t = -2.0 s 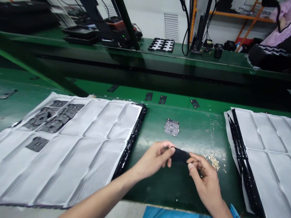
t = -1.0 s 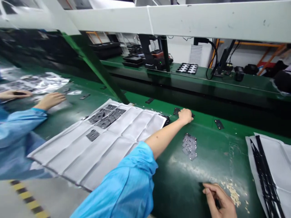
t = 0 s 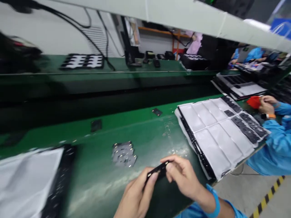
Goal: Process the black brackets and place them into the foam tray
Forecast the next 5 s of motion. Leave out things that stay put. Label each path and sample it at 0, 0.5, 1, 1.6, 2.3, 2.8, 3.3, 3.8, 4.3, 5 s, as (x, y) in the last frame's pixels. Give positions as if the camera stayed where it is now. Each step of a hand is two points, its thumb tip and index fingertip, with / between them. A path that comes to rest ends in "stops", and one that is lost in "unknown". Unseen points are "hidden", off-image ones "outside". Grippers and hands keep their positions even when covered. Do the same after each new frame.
black bracket: (158, 170) (149, 166) (144, 169) (153, 162) (153, 162) (167, 163) (173, 153) (153, 162) (144, 168) (146, 165)
right hand: (165, 165)/(158, 165) (164, 162)/(158, 170) (162, 165)/(156, 170) (162, 163)/(160, 171) (164, 163)/(160, 172) (165, 163)/(167, 172) (176, 153)/(173, 160) (171, 158)/(166, 163) (167, 162)/(161, 166) (165, 161)/(162, 164)

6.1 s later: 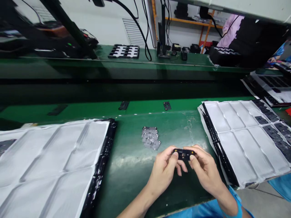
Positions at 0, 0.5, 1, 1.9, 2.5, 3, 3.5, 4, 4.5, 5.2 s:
black bracket: (184, 154) (183, 155) (182, 157) (181, 161) (181, 162) (181, 163) (179, 165) (178, 164) (174, 163) (149, 146)
left hand: (182, 149)/(182, 158) (180, 151)/(182, 158) (179, 153)/(185, 156) (178, 157)/(183, 163) (179, 158)/(184, 161) (177, 161)/(185, 163) (176, 165)/(184, 167) (174, 162)/(180, 165) (170, 163)/(176, 166) (147, 147)/(149, 140)
right hand: (191, 155)/(183, 151) (190, 155)/(182, 148) (189, 157)/(180, 151) (187, 154)/(182, 153) (186, 153)/(182, 155) (186, 152)/(183, 158) (184, 155)/(181, 159) (182, 155)/(179, 160) (178, 157)/(177, 164) (160, 159)/(154, 146)

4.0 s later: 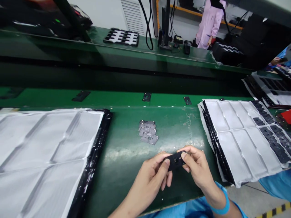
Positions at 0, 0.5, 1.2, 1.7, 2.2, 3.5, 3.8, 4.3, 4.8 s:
black bracket: (176, 160) (172, 160) (146, 140) hidden hidden hidden hidden hidden hidden
stack of black brackets: (148, 132) (148, 132) (146, 134) (142, 128) (143, 129) (252, 117) (247, 116) stops
left hand: (173, 158)/(178, 162) (168, 160)/(174, 163) (144, 142)/(146, 134) (142, 135)/(145, 123) (154, 137)/(146, 132) unknown
right hand: (181, 152)/(177, 156) (177, 153)/(174, 160) (156, 155)/(151, 141) (144, 137)/(147, 123) (143, 137)/(145, 131) (254, 121)/(253, 118) (252, 121)/(248, 117) stops

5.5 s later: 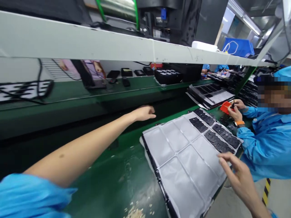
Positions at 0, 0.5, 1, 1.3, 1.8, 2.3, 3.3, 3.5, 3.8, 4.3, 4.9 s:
black bracket: (114, 144) (114, 144) (142, 131) (140, 122) (135, 174) (135, 207) (145, 217) (153, 211) (164, 203) (159, 210) (161, 211)
pile of small beige paper scraps: (135, 213) (135, 213) (135, 213) (135, 213) (135, 213) (135, 213) outside outside stops
left hand: (154, 117)/(154, 114) (108, 149)/(107, 144) (129, 137)/(126, 133) (124, 139)/(122, 136) (114, 204)/(113, 187) outside outside outside outside outside outside

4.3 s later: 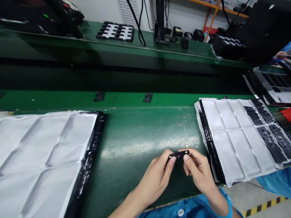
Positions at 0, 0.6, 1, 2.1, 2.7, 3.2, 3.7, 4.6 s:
black bracket: (179, 155) (179, 156) (177, 155) (172, 157) (177, 153) (181, 148) (180, 152) (175, 157)
left hand: (174, 158)/(172, 168) (173, 160)/(172, 170) (172, 159)/(171, 168) (163, 153)/(162, 165) (169, 156)/(168, 164) (174, 149)/(174, 160) (174, 153)/(176, 156) (168, 159)/(166, 171)
right hand: (184, 154)/(178, 156) (184, 151)/(177, 158) (182, 154)/(177, 159) (177, 158)/(175, 169) (183, 154)/(179, 162) (184, 151)/(181, 150) (187, 151)/(181, 147) (182, 152)/(176, 154)

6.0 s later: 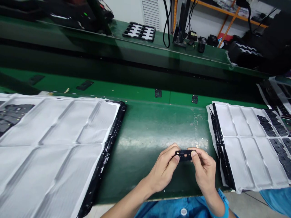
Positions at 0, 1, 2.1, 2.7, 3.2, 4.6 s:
black bracket: (185, 156) (181, 156) (162, 118) stops
black bracket: (158, 93) (158, 93) (158, 93) (158, 93) (197, 90) (212, 144)
left hand: (179, 153)/(178, 165) (177, 153)/(174, 167) (154, 119)/(151, 117) (167, 106)/(164, 103) (184, 102)/(182, 101) (192, 149)/(188, 157)
right hand: (193, 152)/(186, 151) (188, 152)/(183, 151) (183, 151)/(179, 149) (183, 153)/(179, 151) (190, 151)/(185, 149) (199, 150)/(193, 148)

